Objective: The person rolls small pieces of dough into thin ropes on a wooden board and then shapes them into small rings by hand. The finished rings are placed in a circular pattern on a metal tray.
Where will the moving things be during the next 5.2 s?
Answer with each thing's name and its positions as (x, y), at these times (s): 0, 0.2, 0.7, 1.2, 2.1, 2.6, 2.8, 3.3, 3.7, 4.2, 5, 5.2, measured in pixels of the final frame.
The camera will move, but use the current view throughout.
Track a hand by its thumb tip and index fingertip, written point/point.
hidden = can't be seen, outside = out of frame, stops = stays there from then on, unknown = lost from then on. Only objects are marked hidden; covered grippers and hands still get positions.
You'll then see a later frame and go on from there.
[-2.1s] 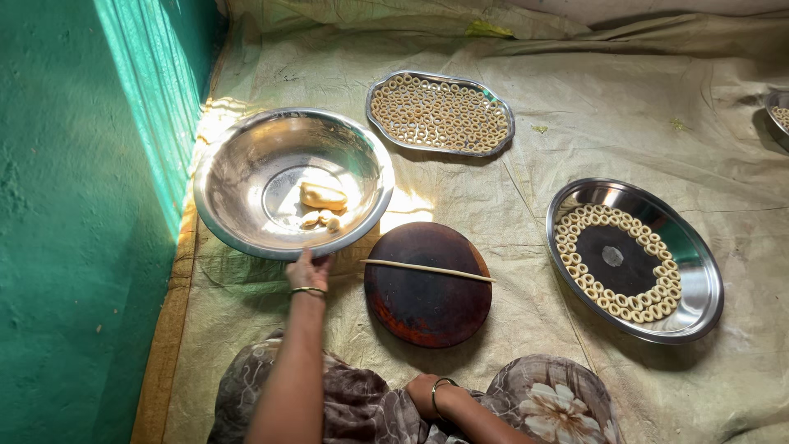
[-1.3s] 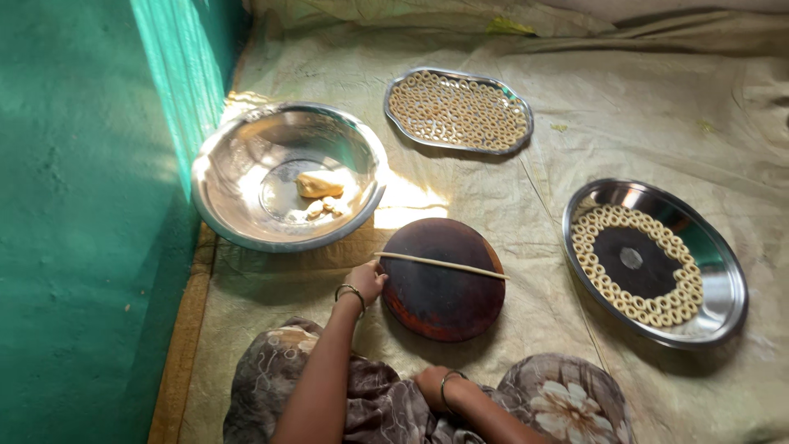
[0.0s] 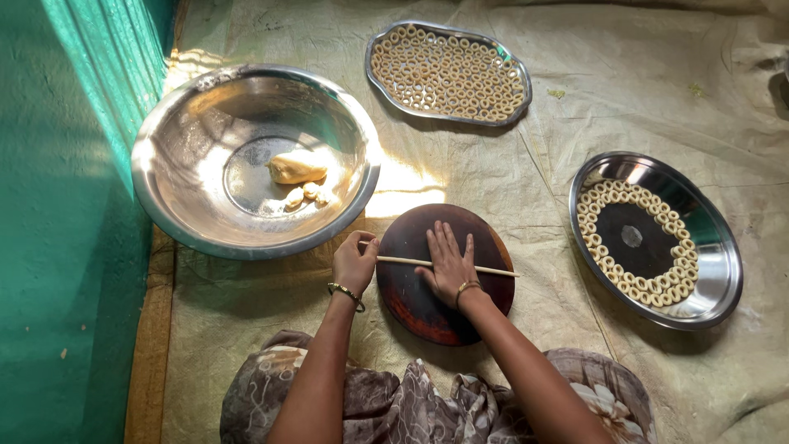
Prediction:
thin dough rope: (441, 265) (443, 276) (438, 244) (438, 269) (434, 259) (440, 272) (432, 268) (428, 269) (433, 271) (432, 266) (422, 271) (422, 270)
left hand: (375, 241)/(372, 241) (378, 241)/(374, 241) (377, 240)/(373, 239) (379, 242)/(374, 242) (379, 245)/(376, 244) (400, 259)/(397, 254) (456, 278)/(455, 257) (456, 267)/(453, 264) (468, 271)/(464, 274) (462, 259)/(461, 264) stops
right hand: (417, 266)/(431, 230) (416, 293)/(430, 252) (419, 221)/(434, 192) (412, 276)/(424, 240) (457, 238)/(469, 212) (500, 284)/(508, 262) (500, 281)/(505, 264) (502, 270)/(500, 262) (507, 265)/(505, 254) (506, 272)/(494, 257) (471, 271)/(475, 268) (467, 269)/(470, 267)

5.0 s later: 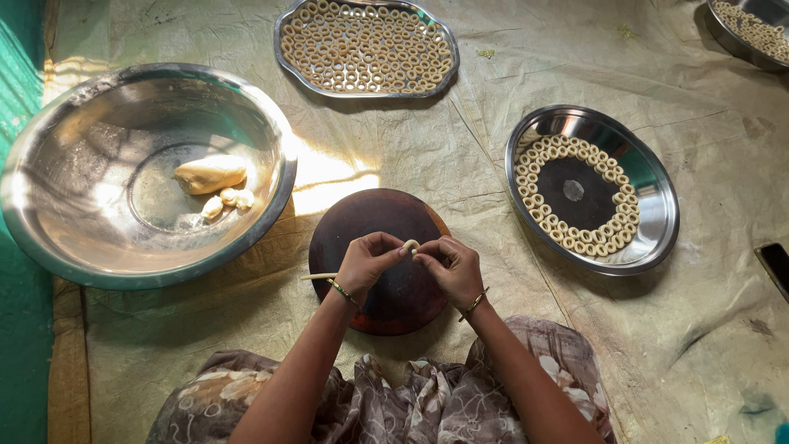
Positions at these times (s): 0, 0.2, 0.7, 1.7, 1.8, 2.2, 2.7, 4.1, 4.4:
left hand: (406, 250)/(404, 247) (403, 248)/(403, 247) (403, 250)/(403, 256) (411, 267)/(411, 270) (410, 265)/(408, 272) (407, 263)/(403, 268) (406, 245)/(403, 233) (406, 251)/(413, 254) (401, 248)/(406, 251)
right hand: (416, 257)/(419, 253) (411, 256)/(415, 252) (410, 257)/(416, 256) (416, 269)/(409, 257) (415, 271)/(408, 261) (415, 267)/(412, 258) (421, 254)/(420, 232) stops

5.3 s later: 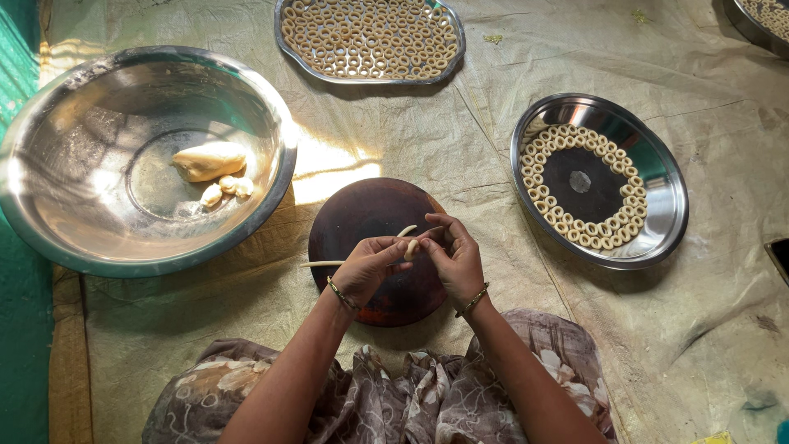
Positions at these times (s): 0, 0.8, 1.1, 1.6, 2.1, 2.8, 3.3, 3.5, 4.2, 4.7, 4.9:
small dough ring: (412, 249) (402, 244) (400, 241) (401, 235) (396, 234) (393, 231) (398, 235) (401, 238) (399, 236) (394, 240) (399, 234)
left hand: (403, 245)/(414, 246) (390, 231)/(407, 240) (389, 230)/(404, 237) (395, 238)/(402, 238) (390, 230)/(400, 241) (393, 228)/(404, 234) (396, 236)/(407, 241) (405, 247)/(410, 242) (399, 241)/(405, 242) (391, 228)/(400, 247) (396, 237)/(407, 243)
right hand: (424, 239)/(426, 217) (432, 235)/(430, 219) (431, 235)/(429, 219) (431, 236)/(429, 220) (431, 238)/(432, 225) (423, 251)/(428, 235) (422, 252)/(426, 236) (423, 253)/(426, 237) (421, 253)/(422, 242) stops

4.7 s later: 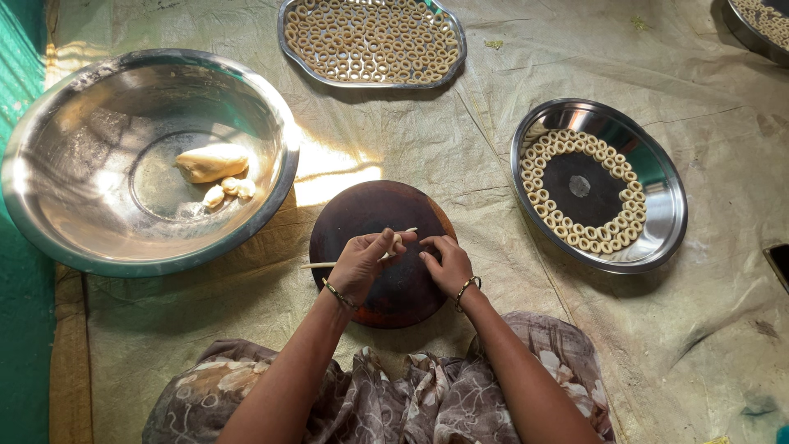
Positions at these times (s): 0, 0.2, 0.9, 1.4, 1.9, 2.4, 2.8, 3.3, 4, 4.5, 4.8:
left hand: (392, 229)/(400, 248) (396, 238)/(407, 244) (393, 235)/(403, 240) (388, 229)/(399, 247) (387, 228)/(398, 249) (391, 239)/(403, 244) (397, 245)/(402, 249) (387, 234)/(399, 248) (393, 244)/(399, 249) (387, 264)/(401, 247) (387, 253)/(396, 241)
right hand: (422, 255)/(423, 245) (422, 254)/(423, 244) (422, 254)/(423, 245) (423, 239)/(415, 235) (419, 237)/(397, 242) (422, 236)/(402, 240) (420, 238)/(402, 242) (421, 239)/(403, 242) (424, 238)/(406, 244) (406, 253)/(405, 249) (414, 249)/(411, 247)

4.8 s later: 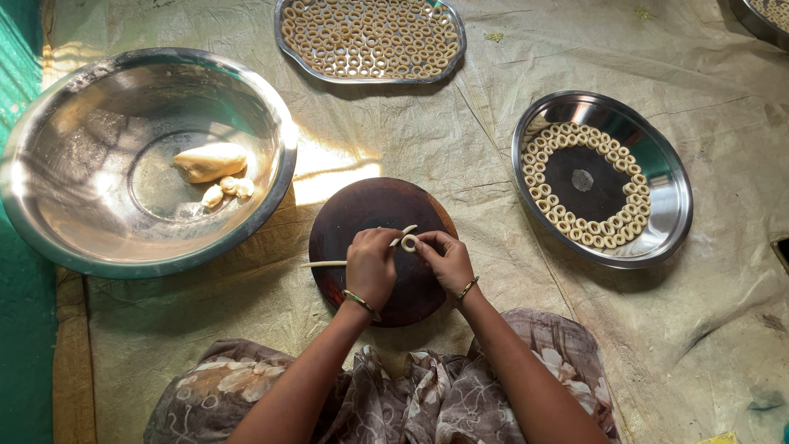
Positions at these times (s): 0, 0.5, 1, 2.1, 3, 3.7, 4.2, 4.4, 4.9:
round steel tray: (602, 179) (602, 179) (599, 184) (542, 200) stops
small dough ring: (409, 243) (396, 244) (397, 242) (402, 245) (596, 221) (592, 212) (592, 214) (590, 208) hidden
left hand: (390, 248)/(399, 236) (395, 241)/(395, 242) (397, 239)/(398, 241) (400, 243)/(402, 244) (390, 255)/(386, 241) (391, 258)/(389, 244) (386, 255)/(388, 246) (361, 231)/(367, 231) (387, 238)/(384, 233)
right hand: (417, 244)/(414, 242) (455, 221)/(463, 207) (527, 241)/(539, 225) (425, 240)/(420, 231) (599, 214)/(607, 213) (587, 212)/(596, 211) (595, 227)/(588, 216) (596, 203)/(593, 198) (421, 223)/(417, 204)

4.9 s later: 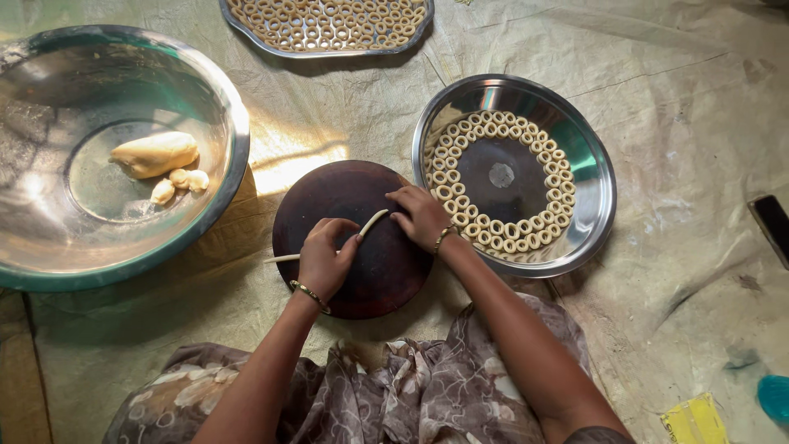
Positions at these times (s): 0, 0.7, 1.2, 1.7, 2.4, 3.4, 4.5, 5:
thin dough rope: (333, 250) (343, 255) (359, 242) (342, 238) (359, 254) (347, 258) (355, 264) (351, 266)
left hand: (357, 236)/(354, 230) (374, 251)/(371, 249) (371, 239)/(373, 239) (349, 223)/(354, 223) (366, 239)/(362, 240) (359, 231)/(365, 232) (356, 233)/(362, 242) (359, 238)/(364, 242)
right hand: (394, 216)/(389, 196) (407, 231)/(403, 221) (422, 222)/(413, 212) (390, 232)/(389, 223) (384, 228)/(383, 219) (367, 240)/(379, 206) (372, 240)/(364, 231) (367, 242)/(363, 235)

